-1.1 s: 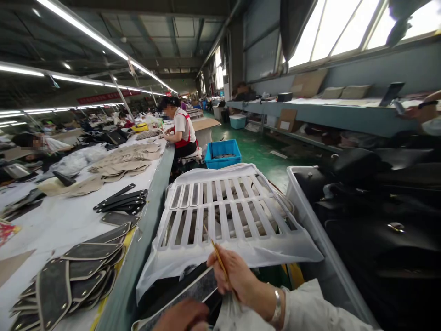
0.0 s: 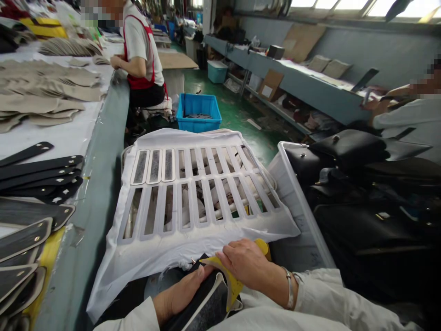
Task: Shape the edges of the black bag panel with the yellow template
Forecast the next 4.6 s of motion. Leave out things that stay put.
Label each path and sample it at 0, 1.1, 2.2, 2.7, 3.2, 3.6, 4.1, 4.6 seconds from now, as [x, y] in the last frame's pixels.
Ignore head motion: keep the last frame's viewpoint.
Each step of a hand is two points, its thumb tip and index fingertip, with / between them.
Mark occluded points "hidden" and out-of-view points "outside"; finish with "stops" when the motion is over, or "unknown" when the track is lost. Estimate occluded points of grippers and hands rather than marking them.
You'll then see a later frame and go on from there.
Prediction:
yellow template: [233, 279] [228, 267] [233, 279] [243, 303] [271, 300] outside [268, 320] [255, 300]
black bag with grey-lined base: [203, 302] hidden [199, 314] outside outside outside outside outside
right hand: [218, 253]/[226, 259] [204, 258]/[217, 254] [210, 263]/[221, 263] [220, 276]/[224, 272] [241, 265]/[259, 283] outside [267, 319]/[264, 313] [257, 305]/[254, 303]

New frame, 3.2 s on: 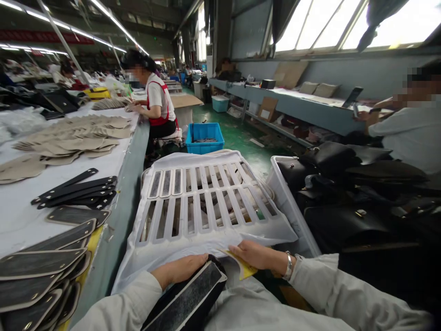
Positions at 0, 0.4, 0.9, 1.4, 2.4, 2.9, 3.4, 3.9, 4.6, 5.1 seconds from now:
yellow template: [244, 266] [255, 295] [242, 284] [236, 275] [236, 271] [235, 267] [234, 267] [232, 265] [235, 265] [227, 260]
black bag with grey-lined base: [187, 300] [192, 313] [177, 314] [174, 313] [174, 311] [175, 305] [173, 305] [172, 305] [171, 306] [168, 307]
left hand: [210, 257]/[216, 264] [216, 260]/[219, 261] [212, 302]/[209, 253] [205, 288]/[214, 251] [215, 284]/[215, 252] [222, 287]/[215, 251] [227, 291]/[215, 252] [223, 287]/[208, 247] [224, 286]/[208, 248] [221, 279]/[206, 247]
right hand: [228, 249]/[244, 266] [265, 308]/[251, 305] [247, 289]/[246, 287] [240, 280]/[239, 281] [235, 277]/[242, 276] [234, 274]/[240, 273] [234, 273]/[240, 271] [231, 271]/[240, 269] [230, 272]/[242, 274] [223, 265]/[233, 264]

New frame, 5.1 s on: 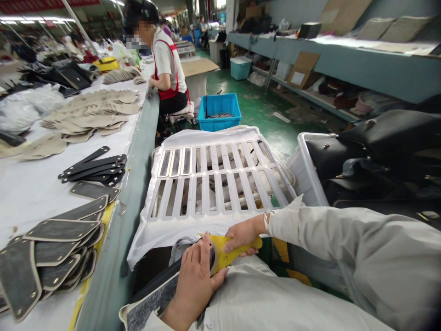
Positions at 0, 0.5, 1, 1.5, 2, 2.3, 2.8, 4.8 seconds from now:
yellow template: [229, 250] [241, 243] [233, 247] [226, 250] [226, 248] [247, 252] [232, 238] [138, 285]
black bag with grey-lined base: [165, 289] [165, 295] [165, 301] [162, 302] [162, 302] [165, 304] [164, 302] [169, 298]
left hand: [223, 267]/[208, 235] [219, 273]/[206, 238] [221, 273]/[209, 244] [218, 272]/[207, 243] [217, 270]/[207, 243] [220, 272]/[208, 244] [222, 270]/[208, 242] outside/[135, 295]
right hand: [224, 257]/[237, 255] [235, 249]/[241, 256] unknown

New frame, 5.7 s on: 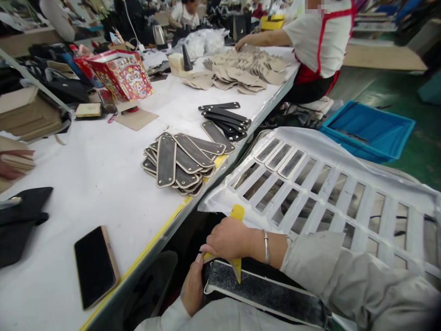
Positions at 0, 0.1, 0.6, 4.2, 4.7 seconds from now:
yellow template: [234, 250] [235, 250] [242, 260] [216, 319] [222, 315]
black bag with grey-lined base: [260, 292] [260, 292] [258, 289] [270, 292] [273, 292]
right hand: [201, 250]/[216, 246] [202, 249]/[216, 245] [214, 248]/[219, 250] [211, 314]/[198, 310] [214, 314]/[200, 311]

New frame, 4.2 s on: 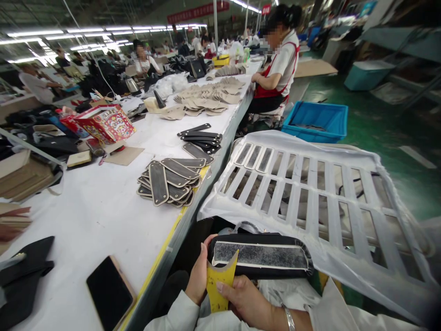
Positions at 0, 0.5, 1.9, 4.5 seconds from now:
yellow template: [220, 282] [222, 279] [249, 277] [133, 236]
black bag with grey-lined base: [259, 256] [261, 255] [268, 263] [219, 248]
left hand: [202, 242]/[216, 235] [207, 240]/[218, 237] [200, 240]/[214, 228] [157, 242]/[177, 229]
right hand: [218, 285]/[209, 290] [219, 284]/[211, 291] [253, 297]/[243, 304] [166, 175]/[170, 181]

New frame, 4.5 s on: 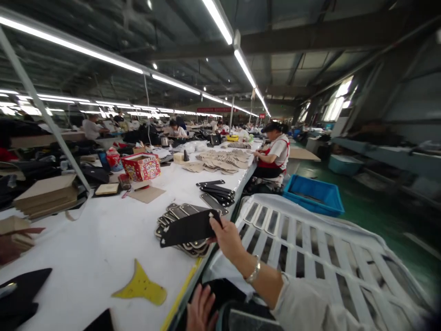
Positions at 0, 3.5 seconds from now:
black bag with grey-lined base: [245, 315] [275, 322]
black studded base panel: [191, 228] [303, 329]
left hand: [180, 294]/[197, 283] [253, 322]/outside

